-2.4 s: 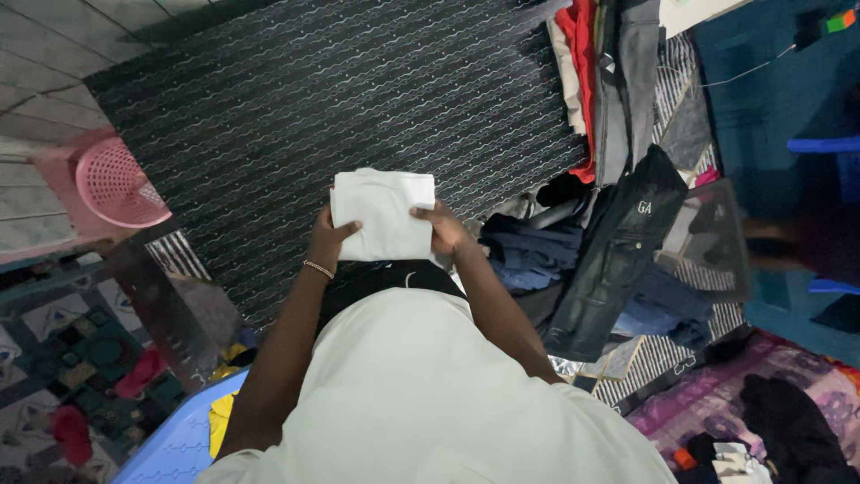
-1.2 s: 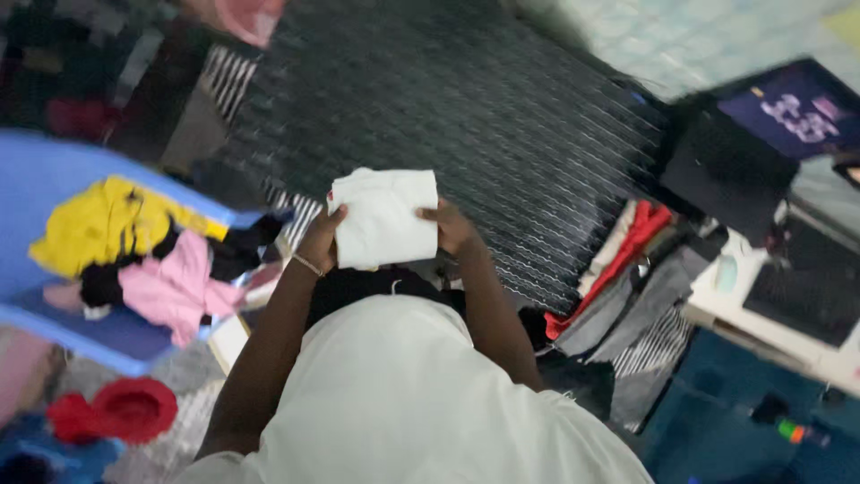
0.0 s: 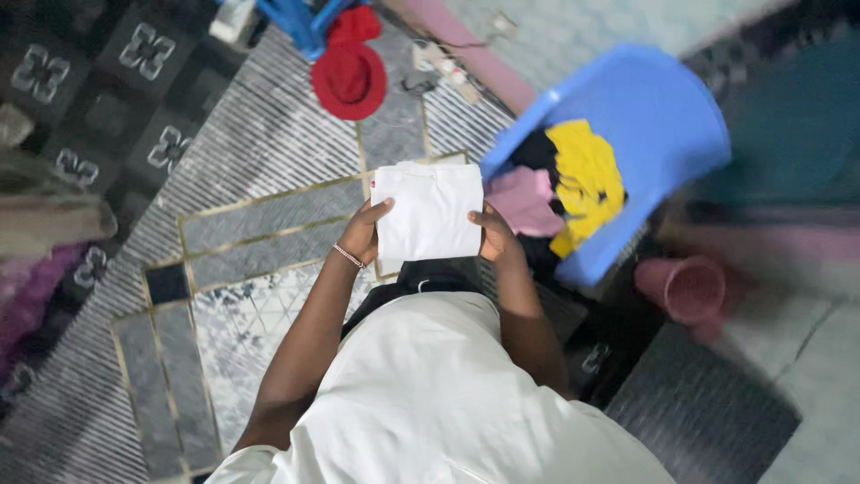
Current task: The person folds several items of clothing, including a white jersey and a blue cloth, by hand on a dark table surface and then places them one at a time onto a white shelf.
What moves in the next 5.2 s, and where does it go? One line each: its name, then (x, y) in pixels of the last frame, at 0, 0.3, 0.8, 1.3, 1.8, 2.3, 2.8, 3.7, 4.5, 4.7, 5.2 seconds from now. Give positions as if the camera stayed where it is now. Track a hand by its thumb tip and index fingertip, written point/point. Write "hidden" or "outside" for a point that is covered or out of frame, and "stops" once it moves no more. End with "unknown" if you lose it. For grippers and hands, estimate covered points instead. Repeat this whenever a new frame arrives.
folded white jersey: (427, 211) (351, 137) (155, 44) outside outside outside outside outside outside outside outside
left hand: (391, 201)/(402, 189) (310, 139)/(323, 131) (156, 77)/(145, 64) outside outside outside outside outside outside outside outside
right hand: (470, 216)/(455, 195) (393, 134)/(379, 128) (205, 29)/(203, 35) outside outside outside outside outside outside outside outside

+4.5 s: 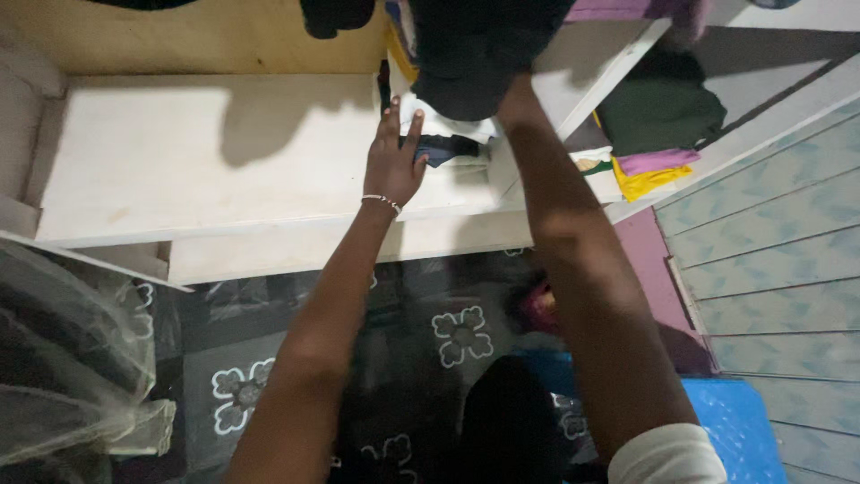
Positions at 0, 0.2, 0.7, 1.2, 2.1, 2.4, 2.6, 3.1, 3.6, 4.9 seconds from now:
folded white jersey: (443, 121) (439, 120) (424, 56) (419, 58) hidden hidden hidden hidden (491, 74) hidden
left hand: (426, 157)/(421, 109) (424, 157)/(418, 109) (427, 158)/(420, 112) (426, 159)/(420, 114) (425, 159)/(418, 112) (423, 158)/(418, 112) (425, 159)/(420, 114) (425, 160)/(419, 113) (421, 157)/(414, 113) outside
right hand: (460, 49)/(476, 26) (465, 48)/(483, 24) (464, 70)/(489, 48) (465, 55)/(488, 22) (465, 65)/(498, 28) (484, 59)/(521, 18) (458, 65)/(494, 24) (439, 91)/(476, 53) (455, 191)/(469, 158) outside

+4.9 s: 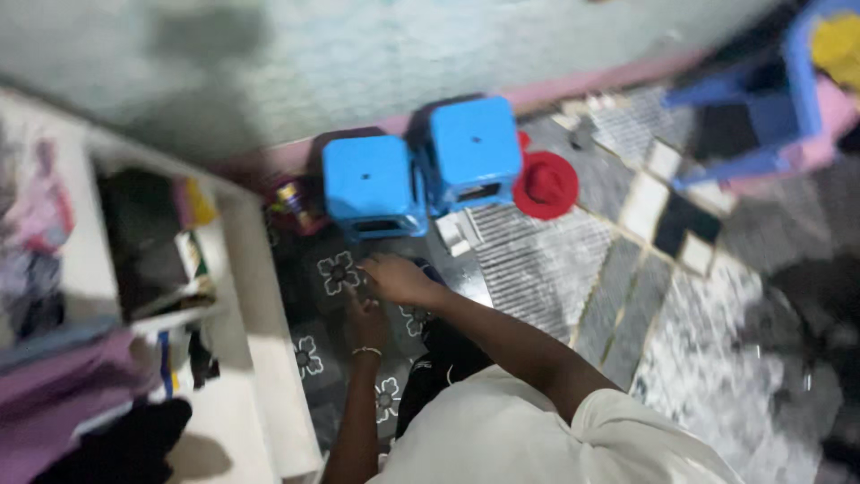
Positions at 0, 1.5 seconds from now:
left hand: (373, 301)/(347, 282) (768, 215)/(783, 189)
right hand: (368, 284)/(361, 267) (837, 256)/(836, 248)

